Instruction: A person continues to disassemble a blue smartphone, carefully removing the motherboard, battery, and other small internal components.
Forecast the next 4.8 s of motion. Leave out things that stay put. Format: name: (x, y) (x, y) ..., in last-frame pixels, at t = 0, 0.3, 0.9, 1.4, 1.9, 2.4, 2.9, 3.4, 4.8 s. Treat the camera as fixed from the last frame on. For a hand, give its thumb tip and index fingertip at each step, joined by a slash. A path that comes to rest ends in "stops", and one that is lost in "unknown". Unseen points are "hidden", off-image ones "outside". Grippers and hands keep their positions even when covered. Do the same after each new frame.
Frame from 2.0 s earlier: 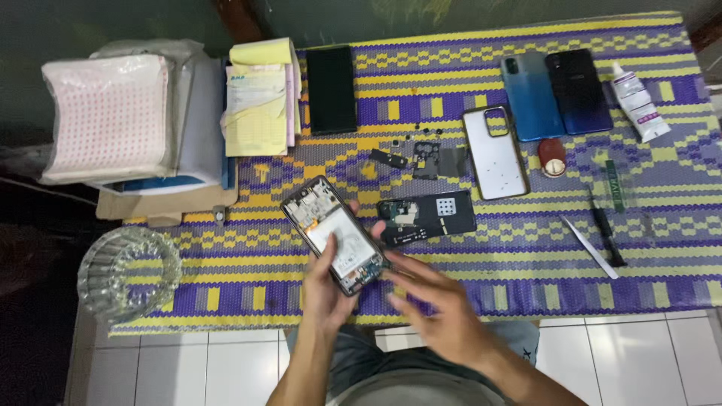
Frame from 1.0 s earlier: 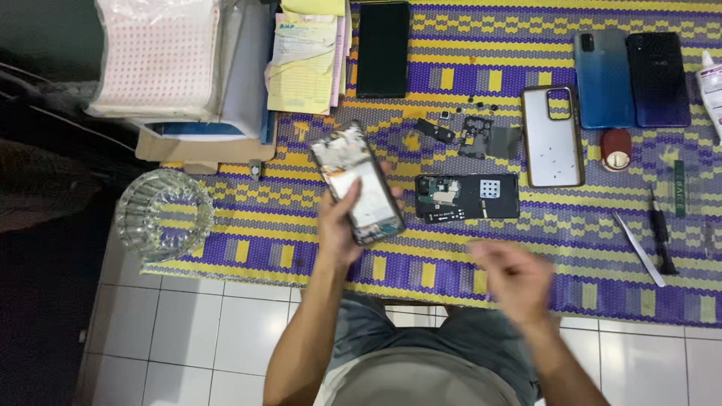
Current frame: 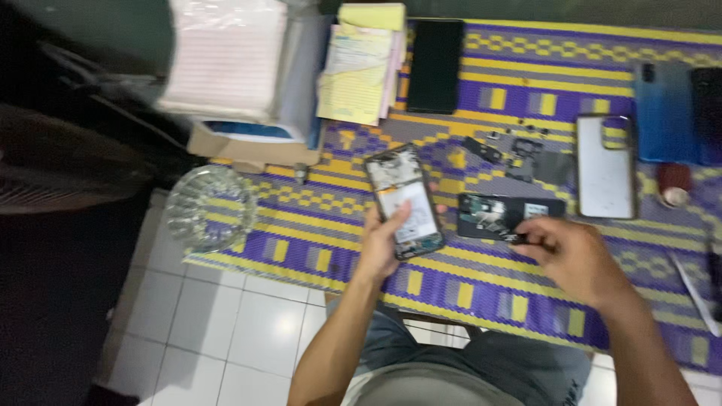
opened phone frame with white battery: (404, 201) (420, 208) (452, 217) (459, 221) (467, 235) (467, 227) stops
black flex ribbon cable: (499, 233) (503, 230) (461, 227) (472, 233) (479, 247) (478, 233) (481, 233) stops
left hand: (411, 211)/(418, 188) (431, 226)/(437, 193) (488, 233)/(474, 209) (494, 243)/(484, 217) (490, 257)/(495, 232) (490, 240)/(495, 219) (494, 238)/(495, 217) (495, 244)/(493, 220) (490, 239)/(484, 216)
right hand: (518, 256)/(518, 240) (516, 264)/(516, 248) (474, 251)/(484, 245) (490, 273)/(499, 258) (492, 288)/(502, 277) (495, 302)/(499, 286) (494, 302)/(497, 285) (493, 302)/(497, 284) (498, 298)/(499, 280)

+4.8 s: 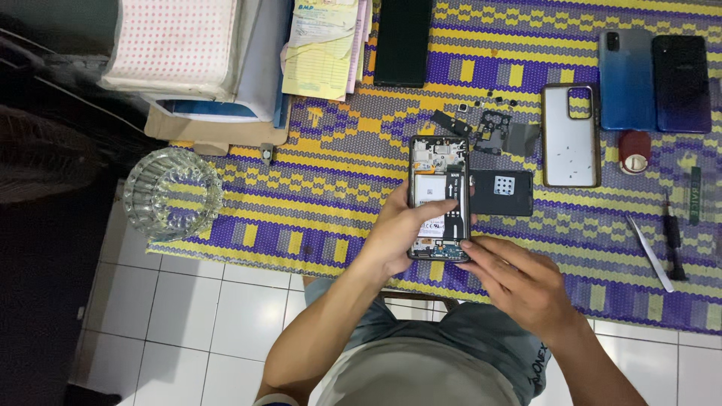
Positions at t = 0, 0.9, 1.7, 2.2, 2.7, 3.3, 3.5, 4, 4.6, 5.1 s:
opened phone frame with white battery: (439, 198) (441, 200) (441, 199) (432, 203) (425, 204) (427, 210) (410, 223) (395, 236) (378, 235) (388, 240)
black flex ribbon cable: (452, 205) (455, 204) (457, 203) (448, 207) (442, 208) (447, 222) (432, 236) (416, 247) (392, 244) (397, 250)
green phone motherboard: (467, 184) (467, 184) (467, 184) (467, 184) (467, 184) (467, 184) (467, 184) (467, 184) (454, 185) (450, 190)
left hand: (457, 209)/(451, 188) (460, 213)/(445, 188) (467, 214)/(449, 188) (462, 219)/(439, 191) (446, 219)/(425, 189) (452, 232)/(436, 202) (439, 240)/(420, 214) (427, 253)/(406, 233) (397, 245)/(379, 230) (392, 245)/(390, 220)
right hand: (467, 268)/(466, 250) (479, 258)/(469, 245) (479, 260)/(462, 250) (476, 271)/(446, 254) (471, 277)/(480, 224) (436, 272)/(430, 255) (424, 282)/(422, 270) (416, 287)/(408, 276) (465, 203)/(474, 180) (470, 198)/(469, 191)

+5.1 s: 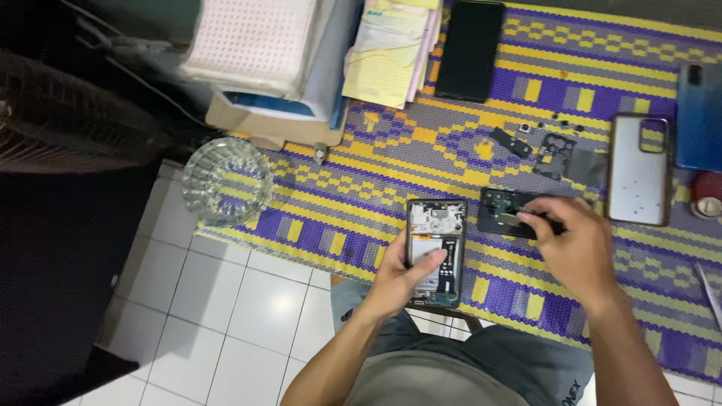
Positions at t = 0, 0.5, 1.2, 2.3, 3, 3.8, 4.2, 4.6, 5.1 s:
opened phone frame with white battery: (435, 253) (414, 236) (407, 222) stops
black flex ribbon cable: (448, 265) (430, 246) (421, 231) hidden hidden (425, 227) stops
green phone motherboard: (511, 211) (533, 201) (564, 225) (467, 212) (465, 206) (544, 218) (537, 236) (525, 232) (532, 239)
square silver-backed camera module: (525, 129) (525, 129) (525, 129) (525, 129) (493, 193) (520, 252) (571, 248) (614, 246) (579, 248)
left hand: (443, 260)/(440, 233) (441, 253)/(400, 192) (426, 227)/(394, 180) (470, 235)/(461, 192) (484, 232)/(479, 207) (520, 260)/(526, 248) (537, 269)/(525, 207) (514, 247)/(509, 208) (520, 259)/(535, 220)
right hand: (526, 221)/(526, 214) (551, 223)/(550, 223) (556, 261)/(548, 264) (540, 150)/(549, 134) (508, 203)/(511, 192) (517, 270)/(531, 252) (572, 269)/(580, 254) (620, 263)/(622, 241) (578, 267)/(581, 242)

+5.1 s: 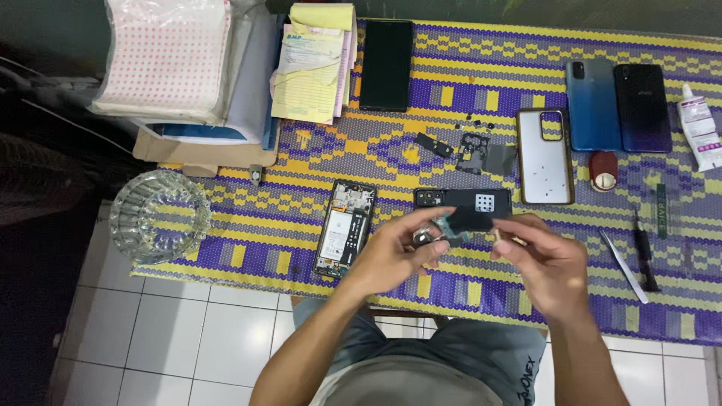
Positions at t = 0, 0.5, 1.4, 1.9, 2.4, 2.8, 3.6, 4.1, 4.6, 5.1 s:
green phone motherboard: (438, 232) (444, 232) (446, 236) (443, 236) (442, 235) (442, 233) (444, 231) (443, 236) (441, 227) (440, 201)
square silver-backed camera module: (496, 235) (483, 237) (475, 237) (464, 239) (458, 239) (457, 237) (457, 233) (452, 240) (449, 229) (452, 206)
left hand: (445, 252)/(454, 214) (441, 253)/(445, 224) (447, 259)/(447, 238) (447, 264)/(446, 241) (453, 263)/(447, 238) (452, 260)/(444, 242) (450, 252)/(446, 242) (447, 257)/(442, 251) (445, 252)/(440, 246) (440, 214)/(429, 188)
right hand: (498, 252)/(498, 229) (485, 251)/(487, 235) (484, 246)/(480, 235) (471, 246)/(468, 234) (466, 246)/(463, 233) (466, 249)/(462, 234) (468, 251)/(467, 235) (464, 250)/(462, 236) (460, 242)/(455, 227) (457, 229)/(464, 192)

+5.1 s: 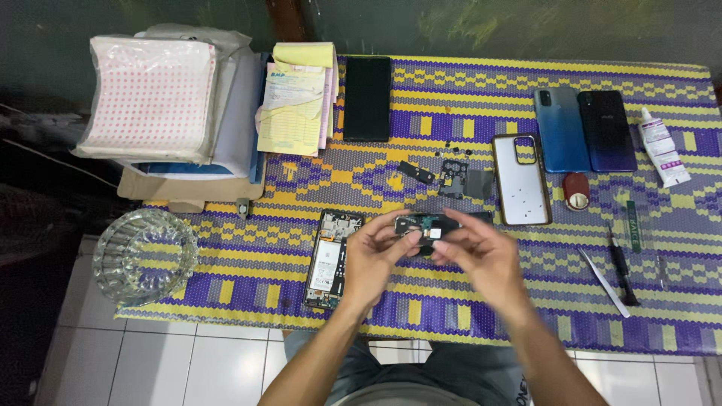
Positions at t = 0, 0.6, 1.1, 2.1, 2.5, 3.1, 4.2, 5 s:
green phone motherboard: (423, 229) (408, 229) (431, 227) (465, 248) (453, 254) (449, 259) stops
square silver-backed camera module: (434, 233) (423, 237) (440, 229) (473, 252) (472, 257) (467, 265) (465, 264) hidden
tiny black camera module: (468, 152) (470, 152) (475, 175) (491, 245) (474, 248) (464, 250) stops
left hand: (423, 243)/(411, 217) (407, 249)/(389, 217) (427, 237)/(427, 230) (453, 269)/(454, 254) (462, 274)/(450, 242) (457, 275)/(453, 253) (456, 271)/(452, 251) (458, 282)/(461, 260)
right hand: (440, 255)/(445, 219) (476, 160)/(468, 156) (456, 228)/(447, 221) (500, 252)/(501, 244) (484, 263)/(485, 252) (473, 266)/(473, 254) (470, 268)/(473, 253) (467, 269)/(461, 252)

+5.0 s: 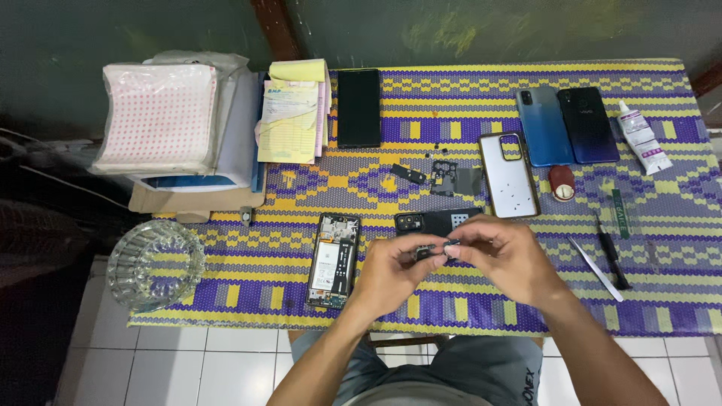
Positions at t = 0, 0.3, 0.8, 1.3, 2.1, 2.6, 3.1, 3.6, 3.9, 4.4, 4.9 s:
opened phone frame with white battery: (333, 261) (333, 261) (333, 261) (333, 261) (335, 257) (334, 252) (420, 264) (436, 259) stops
black flex ribbon cable: (342, 268) (342, 268) (342, 268) (342, 268) (343, 257) (343, 257) (429, 278) (445, 276) stops
green phone motherboard: (435, 250) (436, 252) (436, 249) (436, 257) (443, 224) (443, 225) (458, 216) (446, 228) (443, 227) stops
square silver-backed camera module: hidden hidden hidden (436, 272) (438, 208) (435, 210) (431, 213) (426, 216) stops
left hand: (444, 268)/(447, 247) (442, 269)/(447, 251) (446, 266)/(441, 226) (424, 264)/(416, 223) (359, 271)/(304, 241) (354, 264)/(321, 241) (426, 264)/(418, 229) (451, 272)/(436, 228) (450, 269)/(437, 231) (436, 257)/(432, 233) (435, 254)/(430, 231)
right hand: (455, 257)/(448, 242) (455, 259)/(449, 248) (454, 257)/(449, 246) (473, 257)/(455, 241) (462, 238)/(464, 232) (460, 237)/(458, 223) (488, 219)/(484, 215) (474, 229)/(470, 218) (472, 227)/(469, 217) (467, 225)/(463, 218) (466, 224)/(463, 220)

